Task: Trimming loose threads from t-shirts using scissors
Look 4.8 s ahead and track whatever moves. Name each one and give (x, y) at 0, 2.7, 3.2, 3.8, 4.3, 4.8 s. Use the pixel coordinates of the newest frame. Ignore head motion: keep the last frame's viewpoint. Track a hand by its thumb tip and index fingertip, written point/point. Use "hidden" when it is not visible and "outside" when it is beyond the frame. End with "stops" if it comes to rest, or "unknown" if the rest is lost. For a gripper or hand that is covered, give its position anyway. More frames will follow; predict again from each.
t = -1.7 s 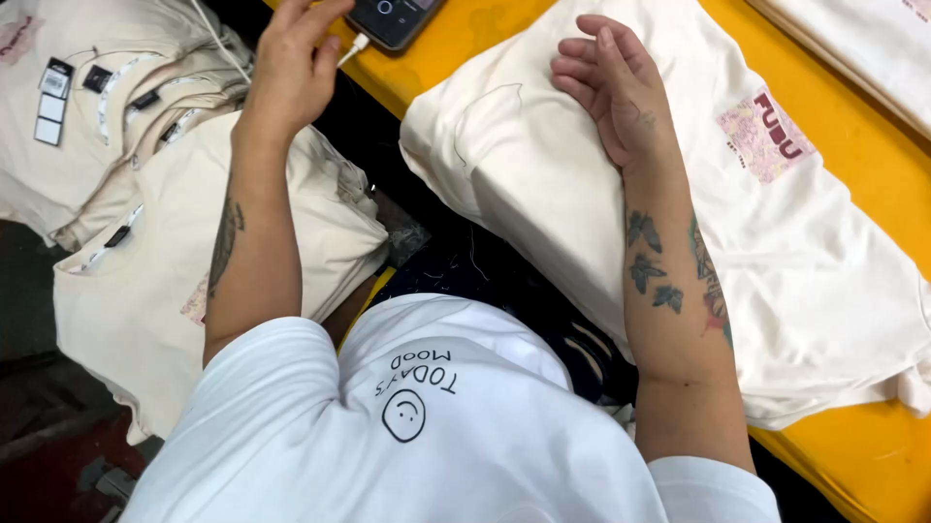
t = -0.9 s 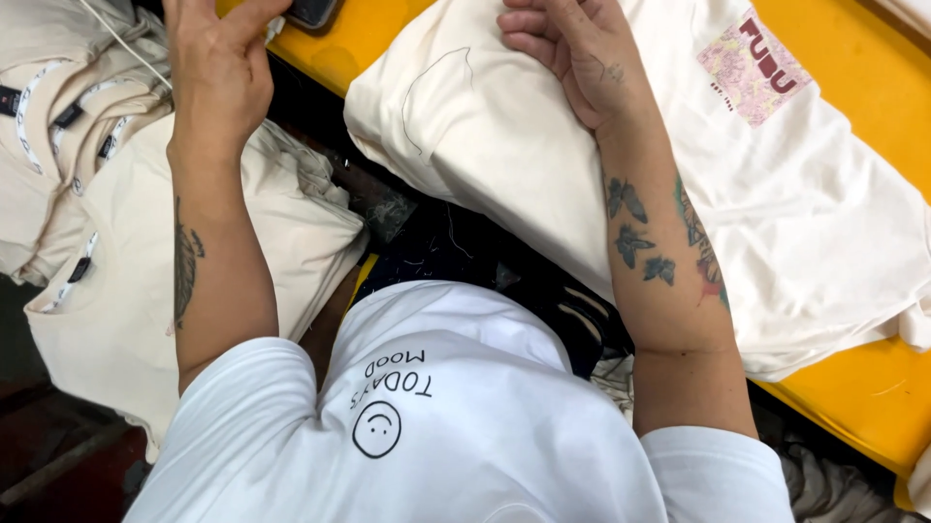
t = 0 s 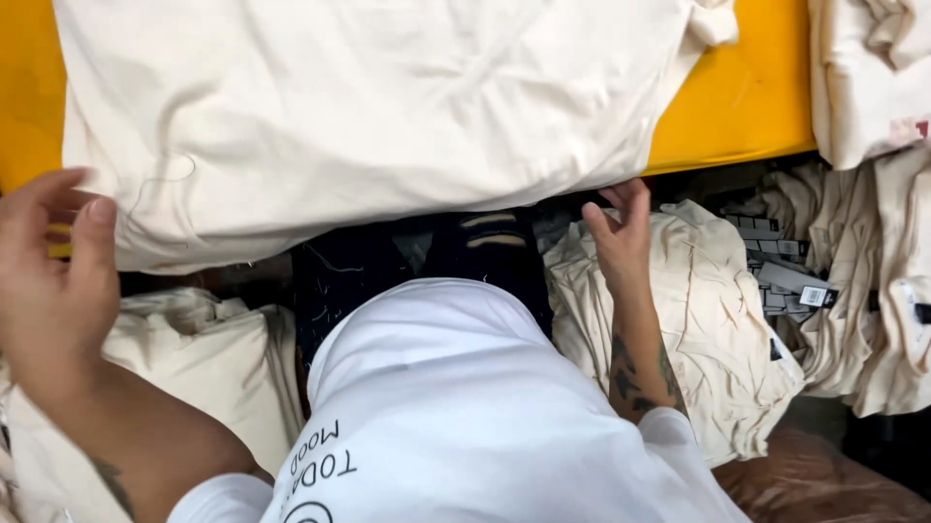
cream FUBU t-shirt: (386, 94) hidden hidden (388, 12) (411, 34) (406, 35)

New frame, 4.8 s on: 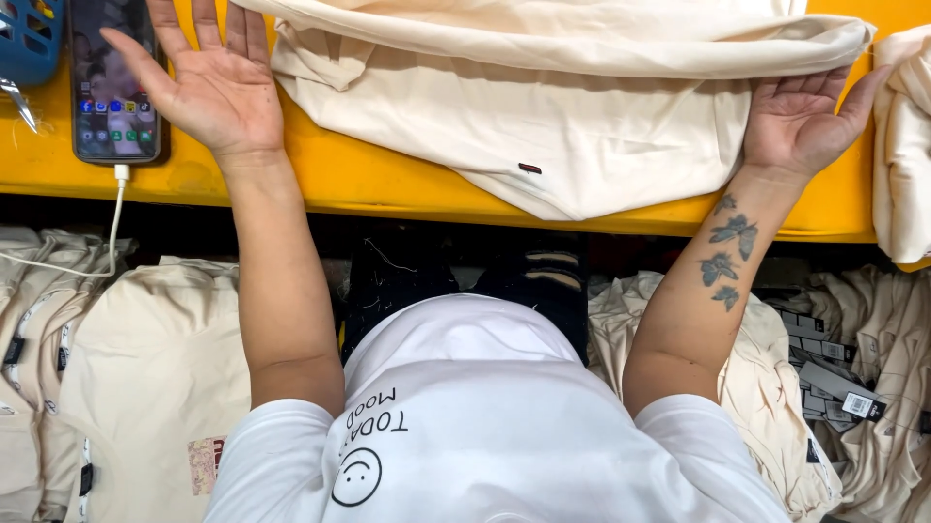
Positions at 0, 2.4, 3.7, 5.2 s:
cream FUBU t-shirt: (524, 87) (526, 97) (561, 95) (541, 87)
left hand: (110, 46)/outside outside (588, 112)/(665, 71) (614, 81)/(674, 63)
right hand: (884, 69)/(853, 43) (719, 106)/(729, 85) (725, 107)/(737, 89) (725, 107)/(740, 98)

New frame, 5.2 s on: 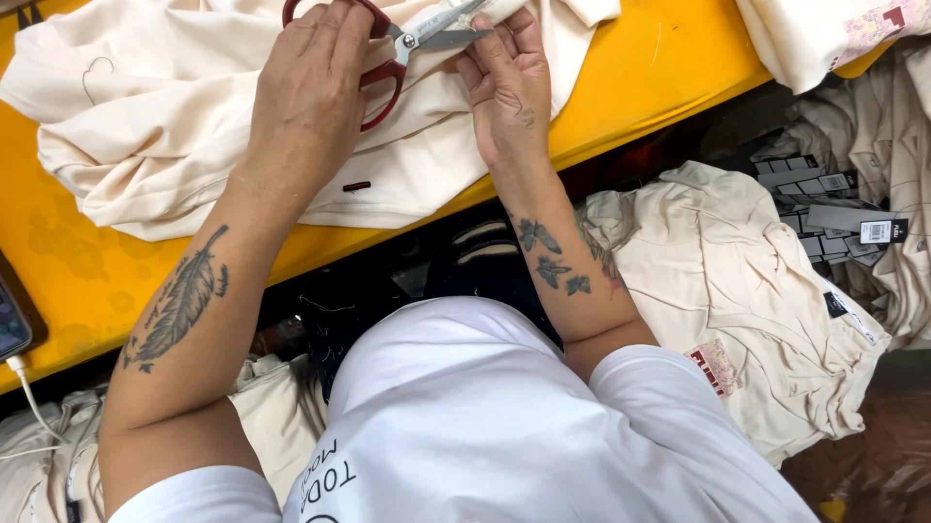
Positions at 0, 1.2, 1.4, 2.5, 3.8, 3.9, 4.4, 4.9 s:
cream FUBU t-shirt: (276, 109) (276, 112) (270, 114) (268, 112) (328, 128) (311, 141) (336, 139) (380, 94)
left hand: (341, 65)/(372, 21) (365, 46)/(348, 17) (372, 42)/(348, 24) (326, 68)/(342, 28) (142, 223)/(131, 195) (175, 265)/(172, 247) (196, 272)/(198, 250) unknown
right hand: (480, 26)/(493, 7) (481, 26)/outside (481, 26)/outside (484, 25)/outside (618, 39)/outside (700, 75)/(649, 63) (666, 98)/(681, 71) outside

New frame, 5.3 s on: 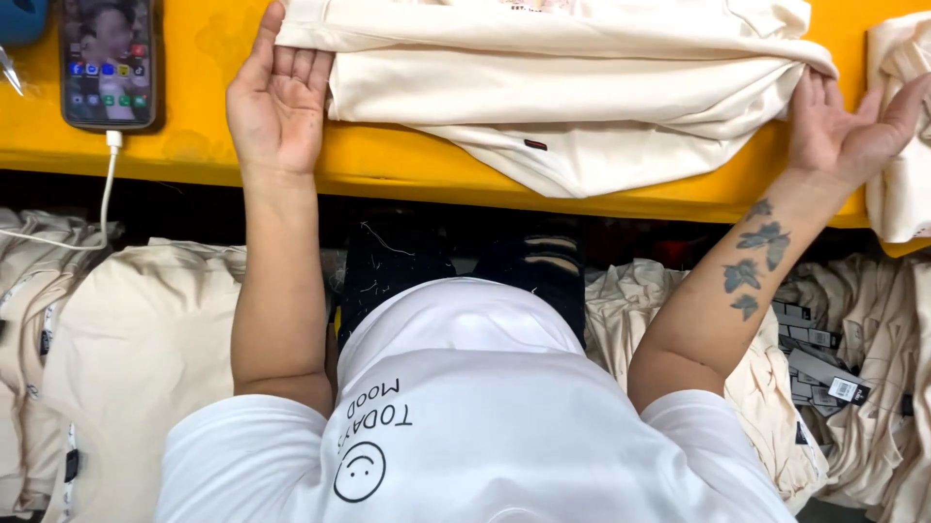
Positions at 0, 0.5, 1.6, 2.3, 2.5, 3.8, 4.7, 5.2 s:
cream FUBU t-shirt: (553, 73) (555, 67) (559, 53) (561, 51) (567, 53) (564, 69) (567, 72) (563, 61)
red-handled scissors: hidden hidden outside outside outside (396, 88) (392, 89) outside
left hand: (265, 37)/(276, 8) (257, 52)/(272, 14) (458, 88)/(447, 60) unknown

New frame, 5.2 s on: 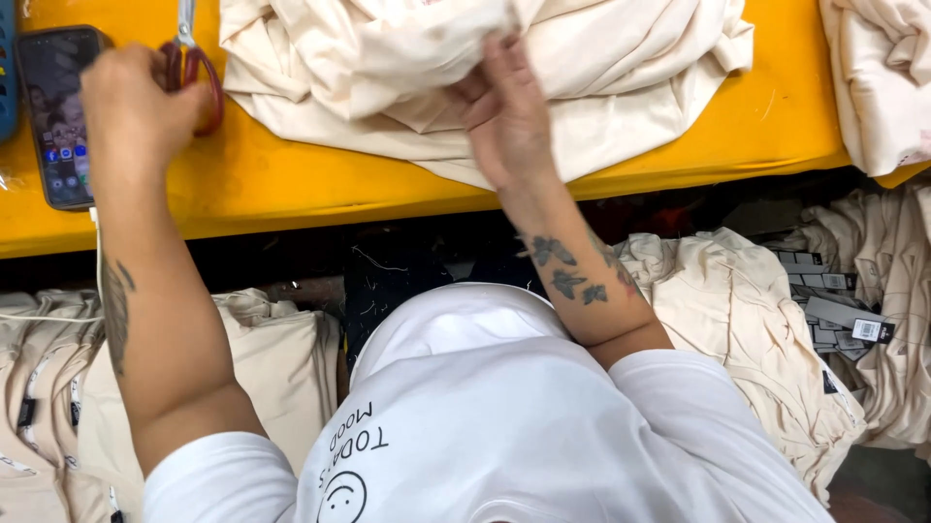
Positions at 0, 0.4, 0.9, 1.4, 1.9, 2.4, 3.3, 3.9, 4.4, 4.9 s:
cream FUBU t-shirt: (480, 65) (489, 60) (487, 96) (491, 119) (506, 160) (490, 112) (451, 77) (474, 114) stops
red-handled scissors: (186, 51) (183, 32) (178, 2) stops
right hand: (487, 43)/(486, 39) (633, 24)/outside (517, 321)/(470, 261) (648, 63)/(682, 22) (852, 299)/(838, 277) (699, 94)/(703, 114) (879, 17)/outside (813, 55)/(809, 65) (855, 62)/(860, 66) (819, 89)/(819, 85)

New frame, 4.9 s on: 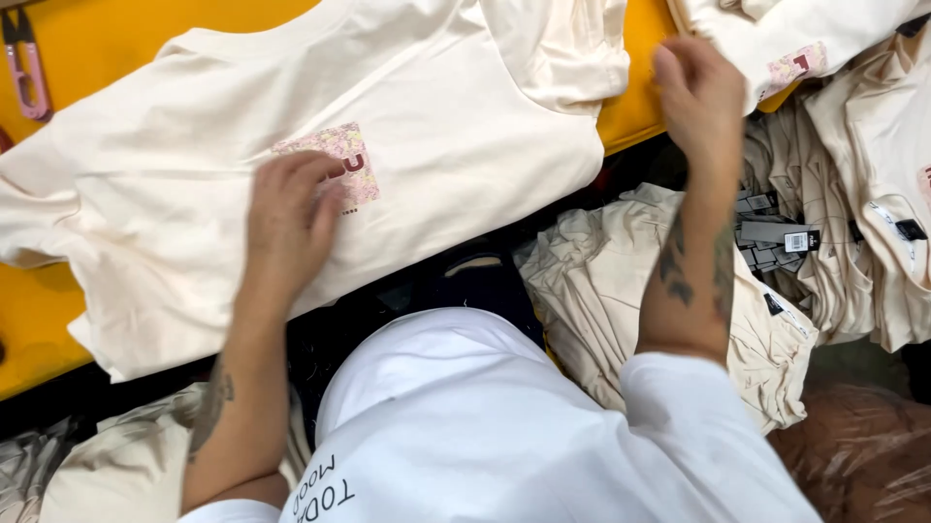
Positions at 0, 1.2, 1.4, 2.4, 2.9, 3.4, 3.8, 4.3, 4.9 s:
cream FUBU t-shirt: (320, 174) (264, 203) (266, 199) (289, 193) (281, 206) (267, 199) stops
red-handled scissors: outside outside outside outside outside (376, 177) (361, 188) (357, 194) (354, 191)
left hand: (337, 190)/(339, 166) (331, 133)/(325, 122) (338, 146)/(329, 129) unknown
right hand: (652, 59)/(655, 53) (521, 149)/(491, 130) (551, 127)/(537, 113) (452, 191)/(466, 148) (439, 181)/(474, 134) (449, 169)/(473, 130) (449, 164)/(469, 128) (442, 168)/(464, 131) (436, 171)/(455, 138)

